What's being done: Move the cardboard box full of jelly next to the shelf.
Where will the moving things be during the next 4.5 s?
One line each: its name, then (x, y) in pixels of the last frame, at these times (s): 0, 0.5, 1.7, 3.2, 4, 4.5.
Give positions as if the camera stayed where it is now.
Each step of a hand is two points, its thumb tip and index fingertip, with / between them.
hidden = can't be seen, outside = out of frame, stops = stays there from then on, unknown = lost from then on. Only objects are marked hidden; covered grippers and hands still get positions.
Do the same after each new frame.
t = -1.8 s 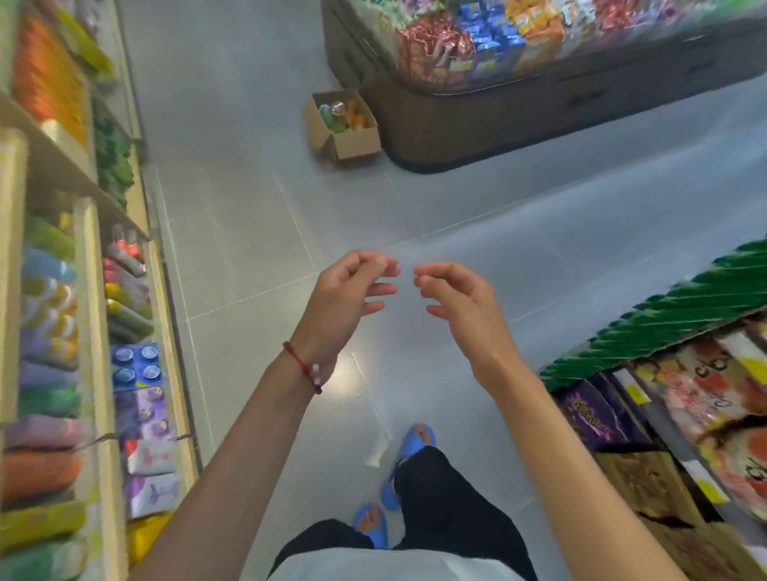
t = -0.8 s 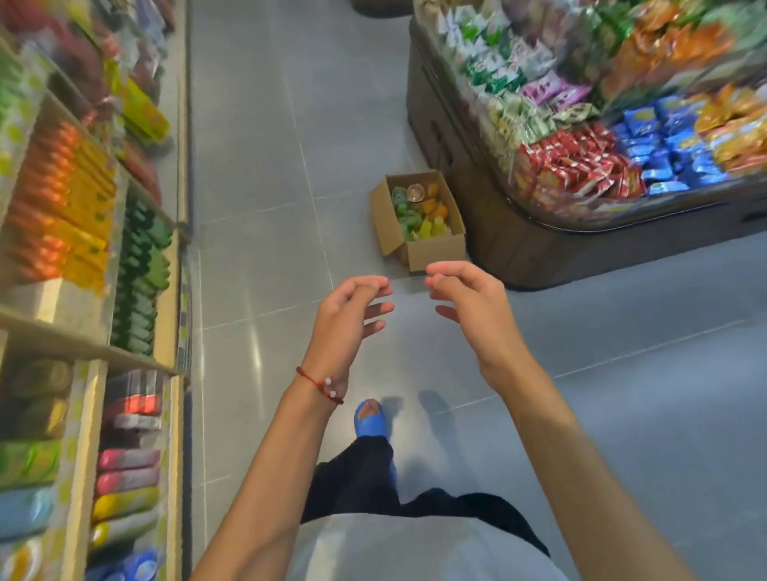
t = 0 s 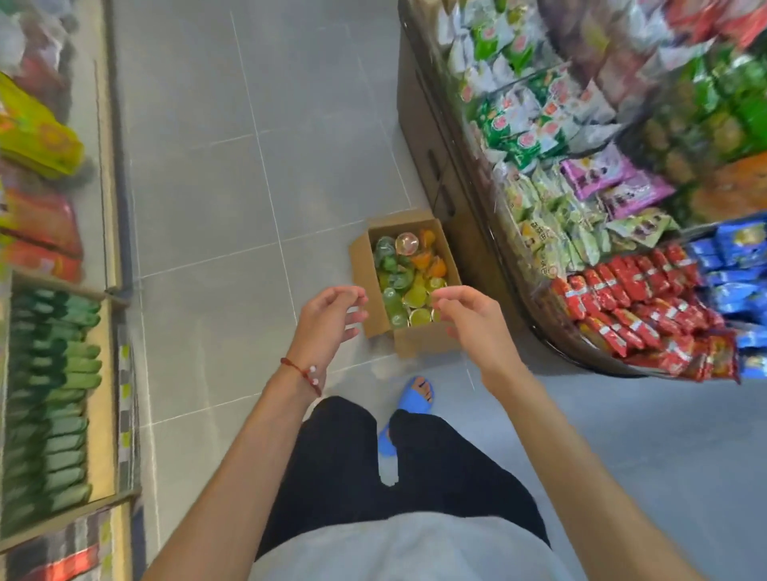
open cardboard box of jelly: (407, 281) (407, 281) (409, 279) (390, 288) (376, 350) (351, 469)
left hand: (356, 292)/(368, 295) (370, 237)/(370, 237) (374, 283)/(371, 278) (331, 275)/(336, 273) (322, 270)/(327, 271) (363, 360)/(368, 361)
right hand: (443, 304)/(431, 297) (441, 243)/(446, 239) (452, 273)/(455, 275) (441, 280)/(447, 283) (444, 411)/(448, 419) outside

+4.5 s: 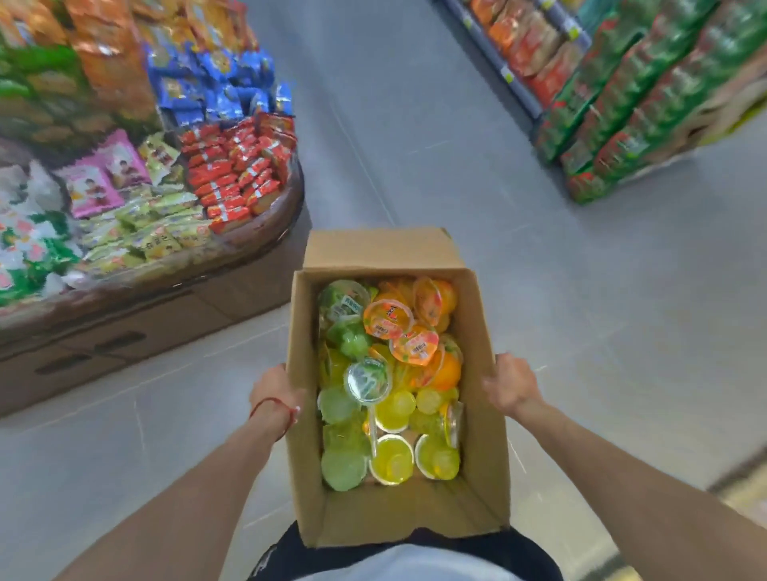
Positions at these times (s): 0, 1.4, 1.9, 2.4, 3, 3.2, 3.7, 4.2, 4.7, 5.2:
open cardboard box of jelly: (395, 393) outside outside outside outside (765, 225) (682, 245) (665, 238) stops
left hand: (294, 394)/(296, 389) outside outside outside (765, 213)/outside (727, 233)/(730, 232) (658, 255)/(658, 251) (654, 254)/(644, 249) (708, 224)/(697, 225) (753, 237)/(750, 236)
right hand: (485, 380)/(492, 380) outside outside outside outside outside (706, 234)/(705, 236) (693, 231)/(689, 234) (748, 215)/(742, 218) outside/(764, 215)

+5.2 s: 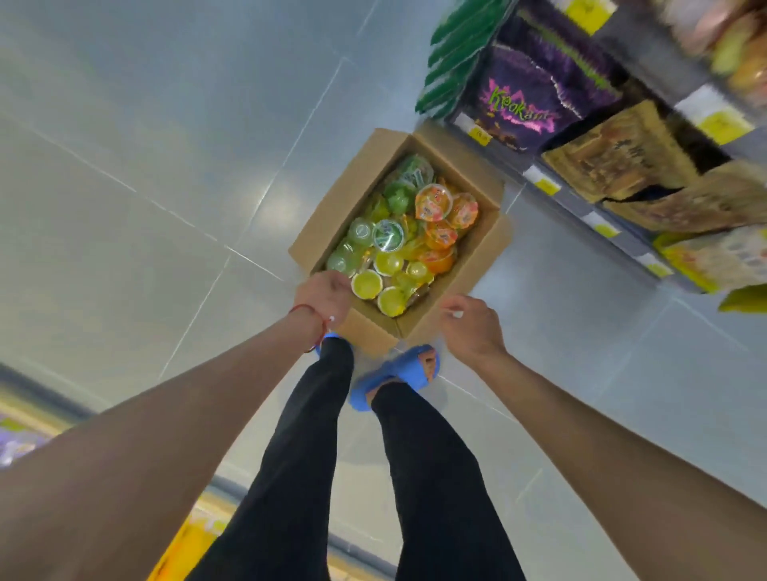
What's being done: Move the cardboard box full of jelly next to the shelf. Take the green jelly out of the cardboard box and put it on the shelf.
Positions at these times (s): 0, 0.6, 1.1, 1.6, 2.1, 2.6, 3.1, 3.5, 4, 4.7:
green jelly cup: (387, 235) (387, 235) (387, 235) (387, 235) (387, 235) (390, 227) (391, 232) (405, 237) (467, 282) outside
green jelly cup: (398, 198) (398, 198) (398, 198) (398, 198) (398, 198) (396, 196) (407, 191) (441, 206) (499, 264) outside
left hand: (345, 285)/(355, 284) (370, 300)/(377, 294) (433, 301)/(435, 298) (415, 255)/(404, 249) (414, 239)/(381, 227) (404, 244)/(377, 218) (407, 248)/(379, 226) (428, 246)/(391, 225) (487, 284)/(453, 257) outside
right hand: (448, 317)/(439, 304) (463, 256)/(451, 260) (485, 236)/(483, 245) (441, 219)/(433, 192) (418, 206)/(409, 172) (393, 210)/(394, 179) (406, 207)/(407, 176) (446, 226)/(438, 193) (503, 299)/(501, 256) outside

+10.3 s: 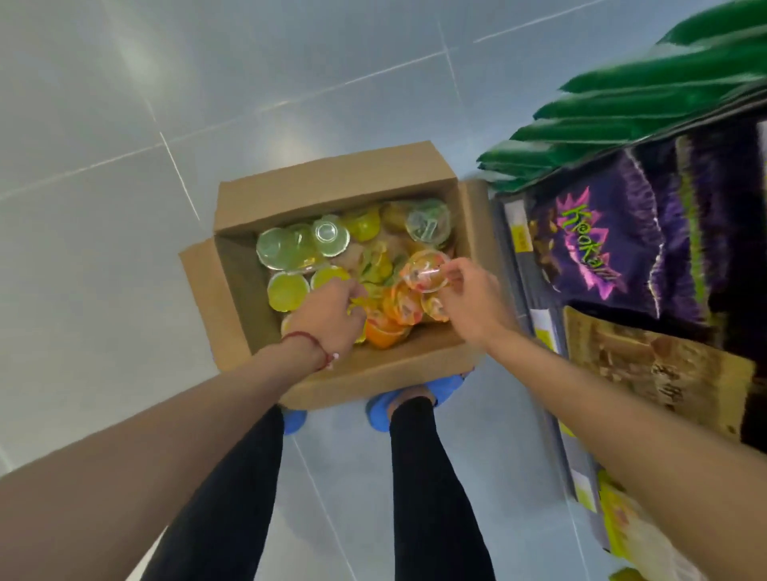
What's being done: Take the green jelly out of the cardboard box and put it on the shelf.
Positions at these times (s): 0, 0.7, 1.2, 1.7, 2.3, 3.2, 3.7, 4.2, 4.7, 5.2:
green jelly cup: (428, 222) (412, 223) (417, 222) (415, 224) (416, 229) (416, 230) (454, 250) (450, 390) outside hidden
green jelly cup: (376, 264) hidden hidden (397, 263) (393, 264) (395, 256) (404, 242) (381, 305) outside hidden
left hand: (358, 306)/(364, 294) (394, 266)/(400, 253) (402, 271)/(398, 255) (403, 282)/(398, 263) (398, 277)/(394, 248) (397, 277)/(387, 243) (413, 252)/(387, 209) (403, 308)/(402, 243) outside unknown
right hand: (442, 287)/(438, 270) (412, 243)/(423, 202) (415, 240)/(422, 202) (415, 245)/(419, 205) (422, 249)/(416, 202) (412, 249)/(411, 209) (434, 272)/(453, 226) (453, 335)/(460, 337) outside unknown

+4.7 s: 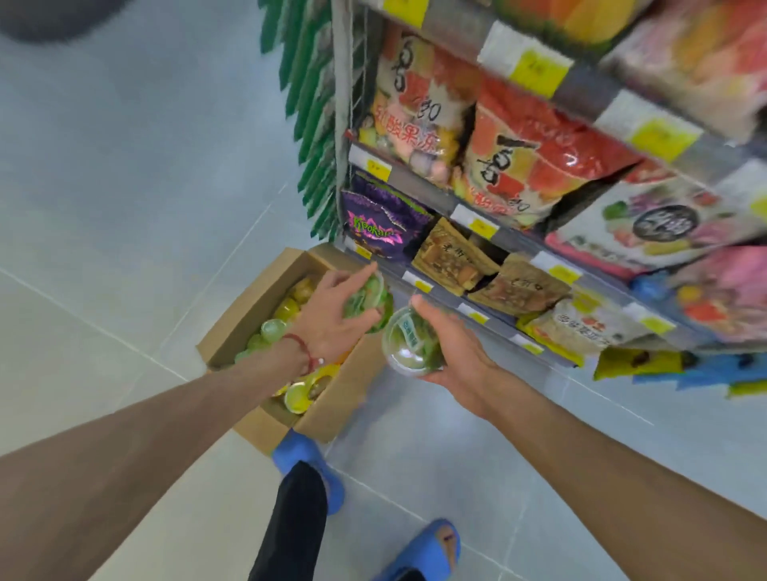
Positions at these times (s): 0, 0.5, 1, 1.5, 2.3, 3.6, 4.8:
green jelly cup: (412, 341) outside hidden hidden hidden hidden hidden
green jelly cup: (369, 300) outside hidden hidden hidden hidden hidden
left hand: (381, 311)/(376, 267) outside unknown
right hand: (408, 299)/(409, 317) outside unknown

